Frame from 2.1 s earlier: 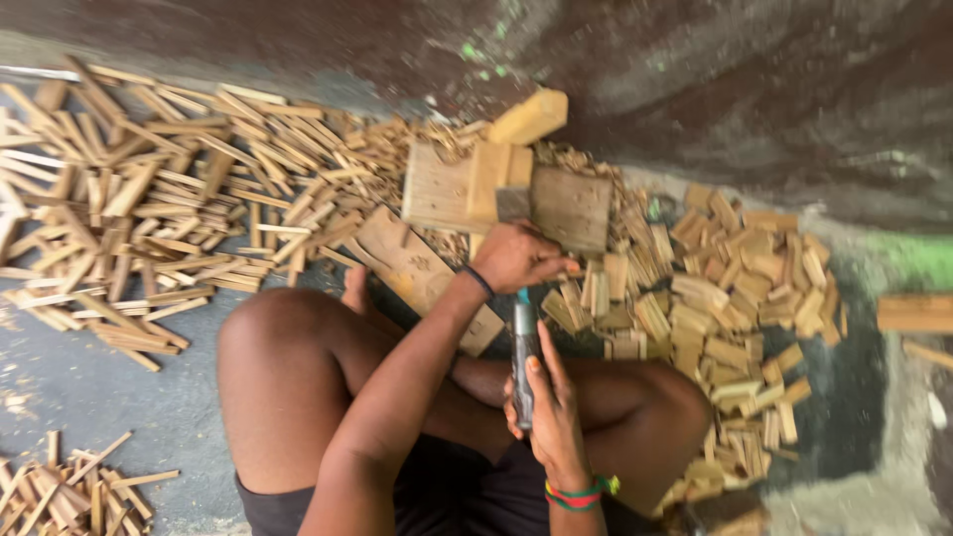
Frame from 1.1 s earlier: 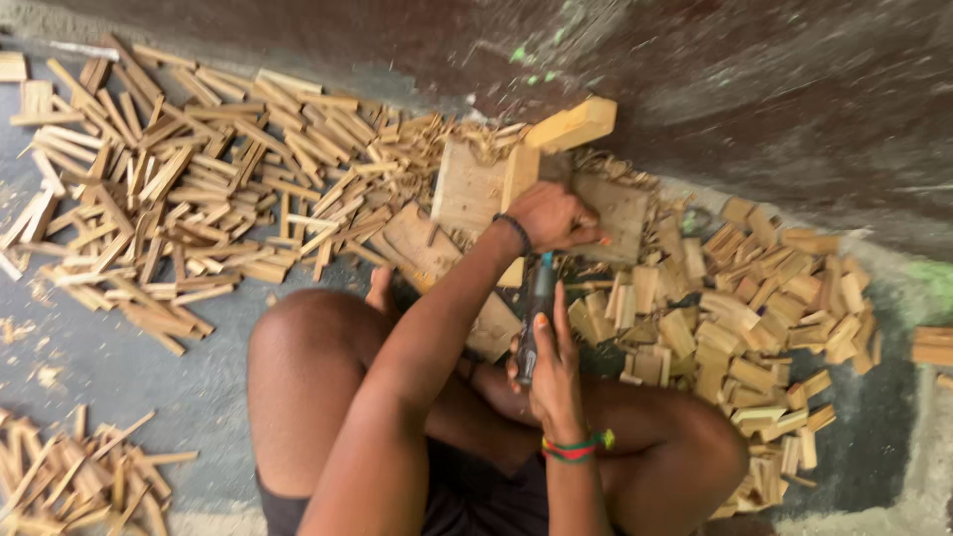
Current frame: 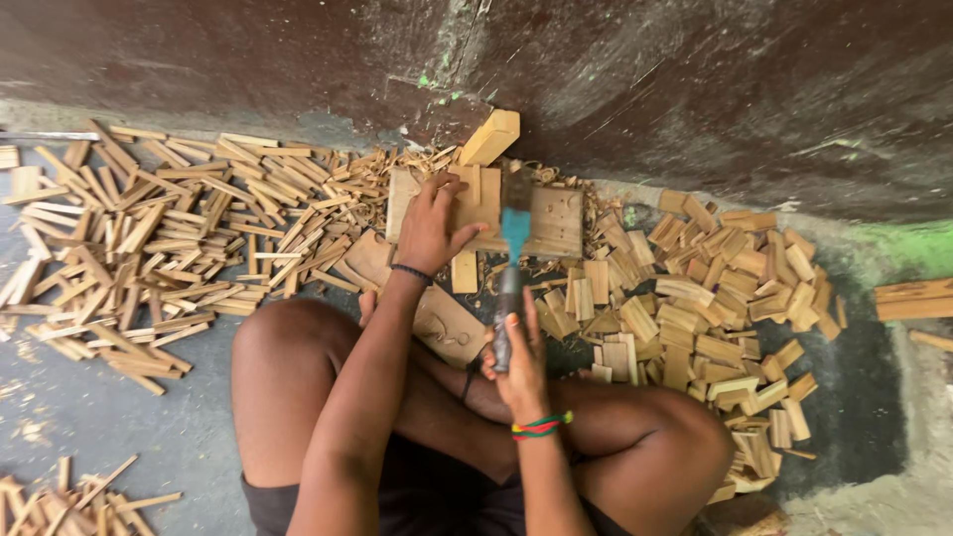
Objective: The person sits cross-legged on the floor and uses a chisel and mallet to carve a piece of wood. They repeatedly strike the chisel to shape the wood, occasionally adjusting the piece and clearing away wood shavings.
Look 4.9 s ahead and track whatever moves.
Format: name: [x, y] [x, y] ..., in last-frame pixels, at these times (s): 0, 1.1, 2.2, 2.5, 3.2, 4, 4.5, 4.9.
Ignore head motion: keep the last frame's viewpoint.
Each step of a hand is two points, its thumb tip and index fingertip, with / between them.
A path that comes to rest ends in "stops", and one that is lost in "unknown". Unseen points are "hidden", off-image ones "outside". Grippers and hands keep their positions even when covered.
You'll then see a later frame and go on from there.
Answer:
wide chisel with teal blade and dark handle: [512, 265] [529, 299] [524, 302] [534, 303] [521, 323] [546, 324] [545, 323] [560, 322]
left hand: [484, 224]/[463, 186] [477, 228]/[474, 195] [481, 214]/[481, 190] [483, 223]/[463, 159] [570, 303]/[553, 292] [479, 250]/[463, 195] [486, 244]/[467, 192] [492, 239]/[458, 175]
right hand: [512, 316]/[525, 286] [512, 347]/[541, 318] [502, 352]/[536, 323] [521, 355]/[548, 326] [533, 373]/[541, 342] [545, 371]/[559, 346] [545, 369]/[560, 344] [556, 372]/[573, 345]

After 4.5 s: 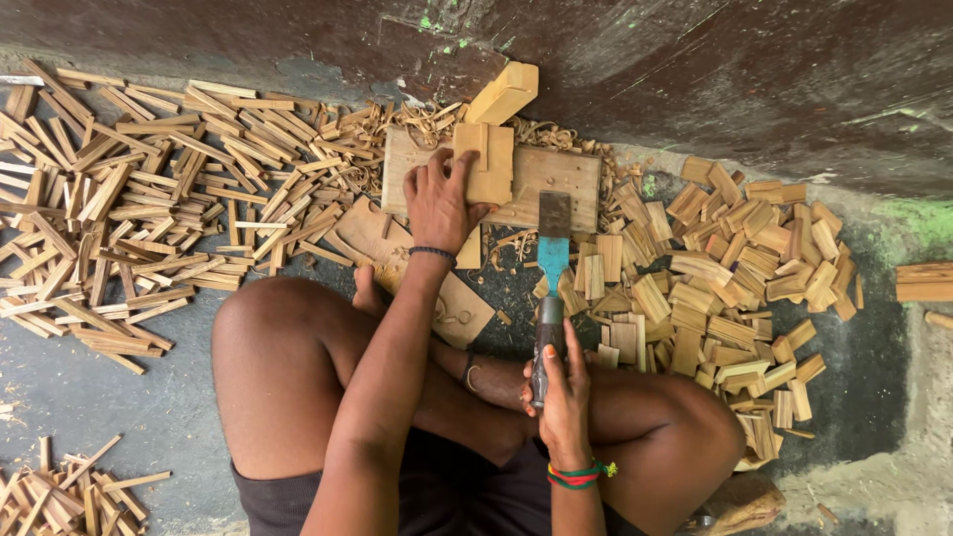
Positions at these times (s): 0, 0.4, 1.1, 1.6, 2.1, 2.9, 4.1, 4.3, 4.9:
wide chisel with teal blade and dark handle: [551, 298] [568, 297] [550, 298] [517, 296] [510, 292] [512, 294] [500, 283] [501, 257] [513, 237]
left hand: [491, 210]/[471, 151] [497, 205]/[462, 132] [505, 185]/[466, 122] [568, 266]/[543, 259] [562, 254]/[542, 251] [562, 258]/[537, 255] [551, 243]/[517, 248] [555, 215]/[523, 218] [554, 222]/[528, 220]
right hand: [549, 348]/[565, 319] [561, 351]/[580, 321] [545, 359]/[566, 323] [527, 360]/[536, 321] [524, 354]/[533, 317] [527, 356]/[532, 319] [497, 346]/[518, 307] [495, 312]/[515, 278] [525, 287]/[524, 259]

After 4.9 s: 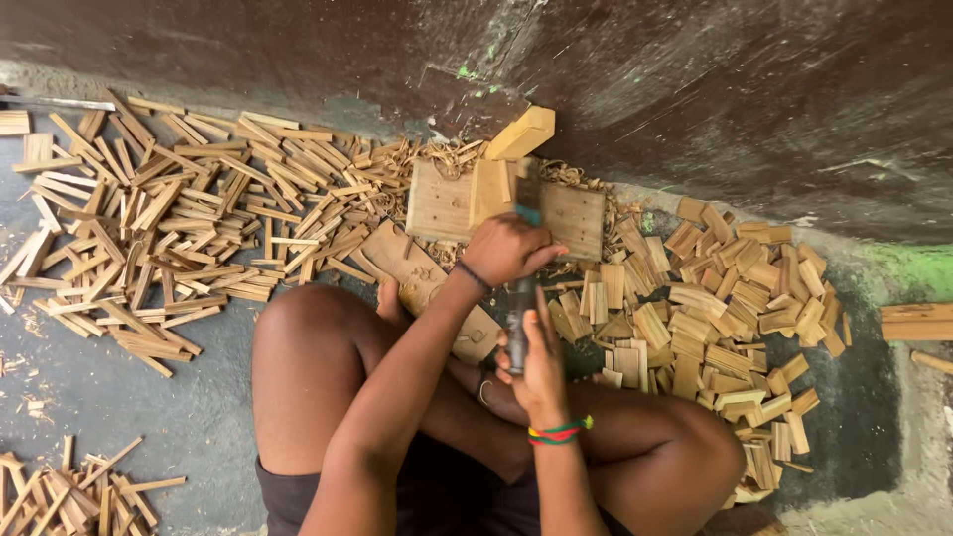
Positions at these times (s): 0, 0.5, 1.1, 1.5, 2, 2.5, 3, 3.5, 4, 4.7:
wide chisel with teal blade and dark handle: [524, 265] [569, 312] [567, 316] [557, 316] [545, 314] [536, 312] [533, 310] [532, 299] [532, 276] [561, 310]
left hand: [563, 252]/[537, 250] [512, 222]/[496, 194] [503, 206]/[501, 186] [499, 207]/[498, 167] [595, 295]/[578, 281] [582, 280]/[563, 279] [578, 273]/[549, 276] [579, 262]/[551, 265] [584, 242]/[559, 244] [513, 192]/[487, 178]
right hand: [534, 311]/[533, 286] [572, 364]/[580, 333] [564, 369]/[580, 340] [558, 370]/[570, 339] [555, 373]/[564, 337] [549, 370]/[555, 333] [543, 365]/[548, 330] [538, 351]/[547, 319] [533, 324]/[546, 296] [561, 361]/[571, 334]

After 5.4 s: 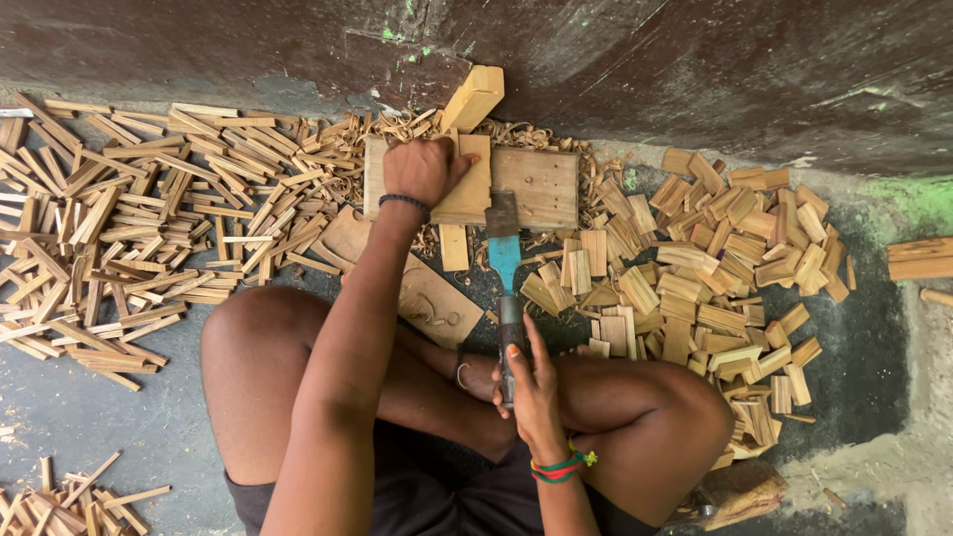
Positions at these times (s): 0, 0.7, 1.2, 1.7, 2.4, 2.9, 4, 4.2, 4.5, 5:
wide chisel with teal blade and dark handle: [509, 296] [513, 288] [531, 292] [529, 294] [534, 292] [520, 295] [514, 291] [508, 283] [500, 287] [500, 265]
small thin wooden strip: [454, 147] [458, 151] [458, 149] [461, 159] [482, 149] stops
left hand: [476, 154]/[444, 162] [462, 211]/[447, 170] [466, 184]/[461, 153] [463, 173]/[461, 158] [545, 245]/[535, 187] [567, 272]/[541, 264] [556, 257]/[533, 257] [551, 254]/[521, 250] [546, 259]/[508, 255] [544, 240]/[515, 238]
right hand: [512, 349]/[525, 315] [514, 339]/[527, 308] [531, 341]/[546, 312] [529, 343]/[544, 314] [537, 351]/[550, 317] [534, 356]/[542, 316] [525, 351]/[535, 312] [518, 343]/[530, 305] [505, 346]/[520, 305] [502, 321]/[519, 285]

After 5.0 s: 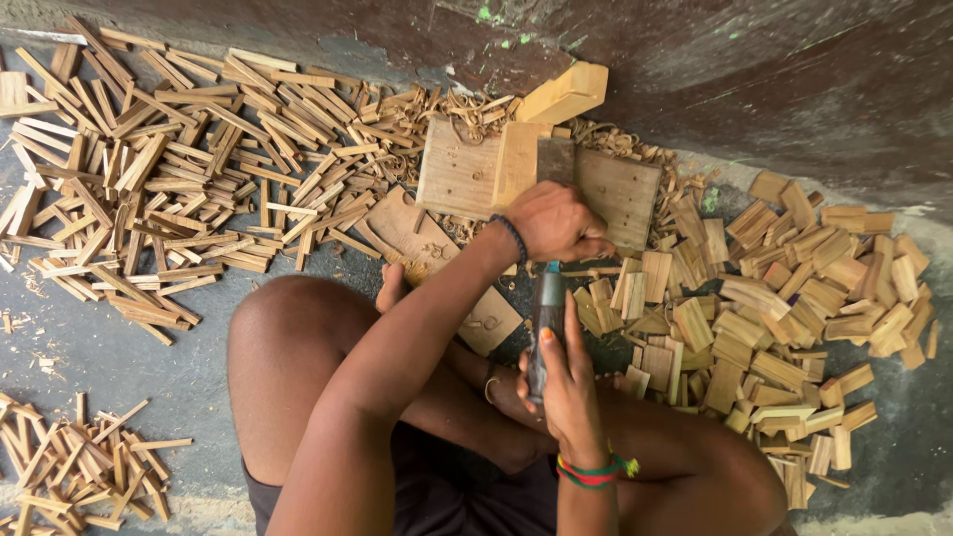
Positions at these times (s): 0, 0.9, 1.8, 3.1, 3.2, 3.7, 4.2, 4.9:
wide chisel with teal blade and dark handle: [552, 270] [637, 274] [595, 289] [565, 300] [565, 301] [545, 292] [542, 277] [566, 247]
small thin wooden strip: [560, 134] [538, 154] [542, 140] stops
left hand: [605, 250]/[573, 242] [541, 204]/[531, 153] [540, 170]/[525, 149] [619, 265]/[592, 259] [617, 262]/[587, 257] [602, 254]/[564, 250] [599, 240]/[568, 238] [597, 231]/[578, 215]
right hand: [546, 332]/[568, 293] [621, 328]/[631, 299] [584, 339]/[601, 311] [577, 366]/[581, 325] [576, 366]/[581, 325] [542, 357]/[562, 316] [530, 338]/[553, 298] [566, 304]/[570, 272]

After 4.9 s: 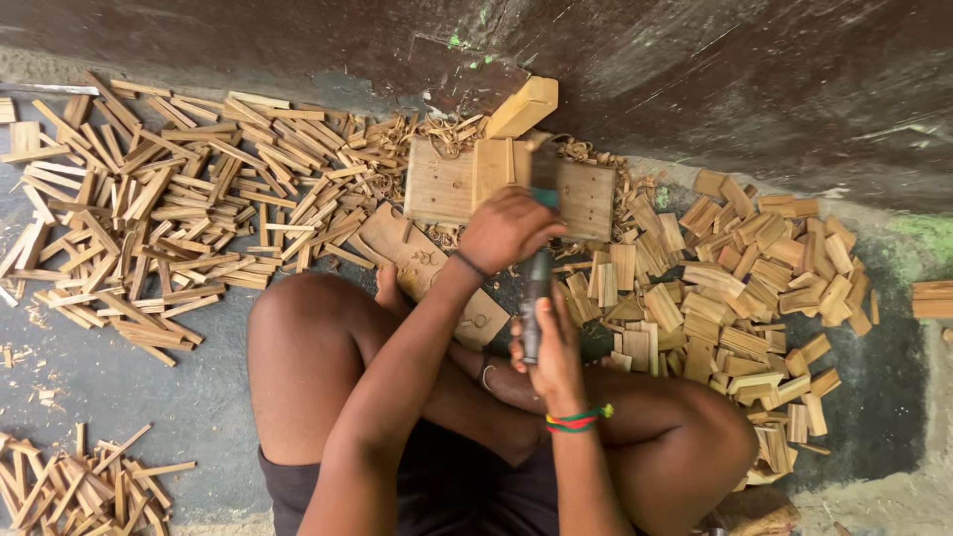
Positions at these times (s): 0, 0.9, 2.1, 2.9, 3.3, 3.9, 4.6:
wide chisel with teal blade and dark handle: [539, 250] [563, 296] [549, 296] [532, 295] [524, 294] [522, 281] [527, 252]
left hand: [565, 233]/[547, 221] [514, 190]/[493, 143] [597, 266]/[569, 267] [575, 259]/[544, 260] [569, 262]/[541, 262] [568, 247]/[538, 250] [581, 236]/[559, 233]
right hand: [545, 301]/[545, 275] [566, 350]/[576, 316] [566, 350]/[566, 316] [536, 346]/[543, 312] [520, 351]/[535, 315] [516, 338]/[533, 302] [529, 301]/[530, 278]

